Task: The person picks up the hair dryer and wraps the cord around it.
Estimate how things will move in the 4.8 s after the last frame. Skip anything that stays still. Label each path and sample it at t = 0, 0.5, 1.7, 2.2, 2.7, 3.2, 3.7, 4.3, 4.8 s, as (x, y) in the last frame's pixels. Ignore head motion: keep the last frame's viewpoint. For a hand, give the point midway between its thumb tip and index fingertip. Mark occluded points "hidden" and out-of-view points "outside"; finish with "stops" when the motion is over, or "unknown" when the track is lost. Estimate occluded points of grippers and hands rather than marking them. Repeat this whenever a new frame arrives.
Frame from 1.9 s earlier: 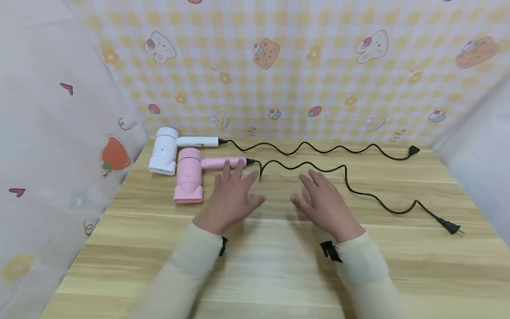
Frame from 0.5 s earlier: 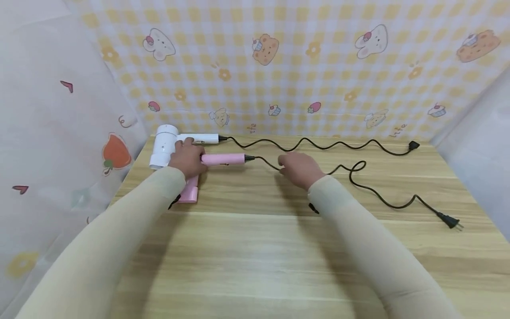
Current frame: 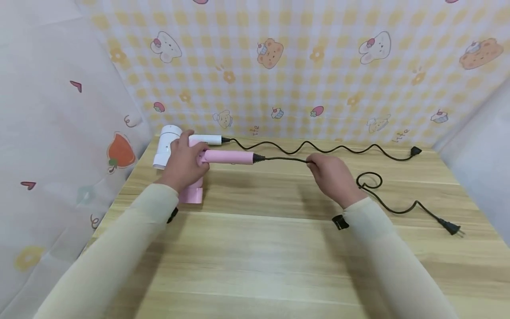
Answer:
pink hair dryer with black cord: (201, 159) (216, 167) (236, 182) (240, 183) stops
left hand: (203, 157) (223, 165) (240, 181) (244, 183) stops
right hand: (304, 163) (322, 152) (303, 182) (299, 176) (301, 162) (302, 167) (303, 187) (305, 203) (304, 191)

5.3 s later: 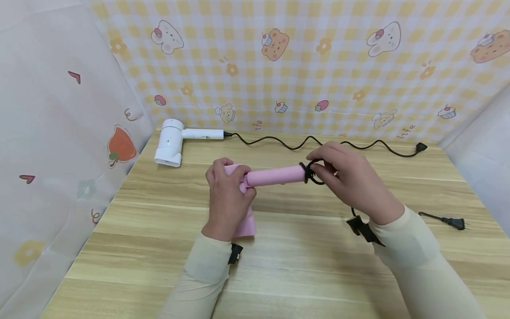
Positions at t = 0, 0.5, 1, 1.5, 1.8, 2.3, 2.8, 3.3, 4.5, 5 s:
right hand: (308, 166) (307, 161) (305, 163) (307, 179) (307, 190) (302, 199) (306, 206) (313, 191) (307, 163) (303, 172)

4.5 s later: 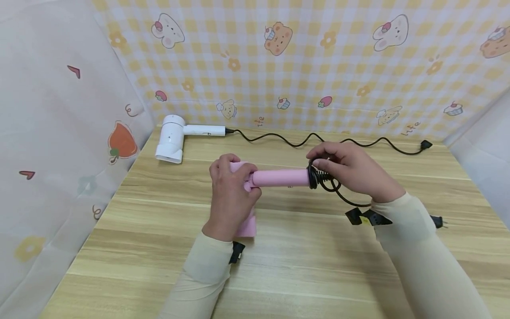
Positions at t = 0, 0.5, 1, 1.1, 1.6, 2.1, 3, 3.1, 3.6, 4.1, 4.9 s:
right hand: (310, 161) (306, 170) (305, 179) (305, 181) (302, 195) (304, 206) (319, 200) (320, 195) (315, 166) (306, 163) (306, 187)

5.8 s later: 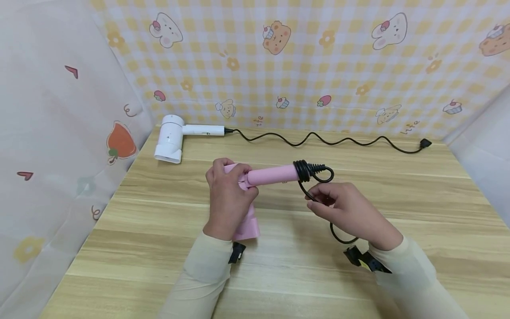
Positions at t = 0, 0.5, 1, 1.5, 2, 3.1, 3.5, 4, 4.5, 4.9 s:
right hand: (306, 205) (312, 206) (313, 197) (310, 188) (314, 179) (308, 166) (311, 183) (302, 192) (306, 203) (305, 210)

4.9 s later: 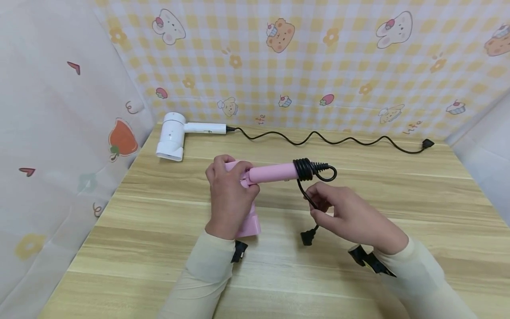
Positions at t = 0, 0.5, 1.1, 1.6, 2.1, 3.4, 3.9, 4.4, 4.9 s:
pink hair dryer with black cord: (245, 177) (247, 178) (252, 181) (255, 182) (257, 183) (265, 169) stops
left hand: (251, 177) (253, 178) (258, 181) (261, 183) (263, 185) (266, 169) (275, 167) (274, 167) (219, 143)
right hand: (308, 209) (312, 189) (315, 169) (315, 168) (312, 173) (304, 188) (306, 190) (305, 193) (284, 154)

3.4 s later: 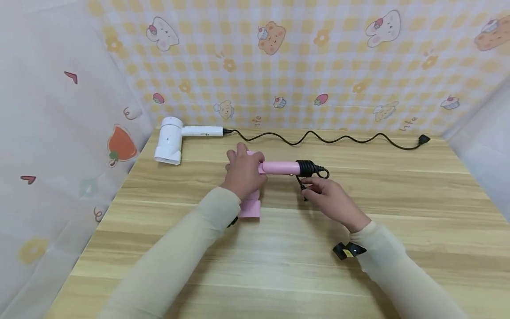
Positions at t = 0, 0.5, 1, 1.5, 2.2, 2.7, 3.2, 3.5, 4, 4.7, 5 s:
white hair dryer with black cord: (180, 133) (180, 133) (180, 133) (180, 133) (188, 135) (212, 146) (207, 145) (204, 142) (215, 158) (254, 173) (246, 167)
left hand: (261, 170) (271, 168) (270, 167) (215, 145) (180, 144) (211, 142) (211, 145) (208, 143) (220, 156) (260, 172) (253, 168)
right hand: (299, 187) (301, 189) (300, 192) (279, 154) (260, 143) (279, 158) (289, 140) (306, 135) (339, 129) (324, 137) (310, 156)

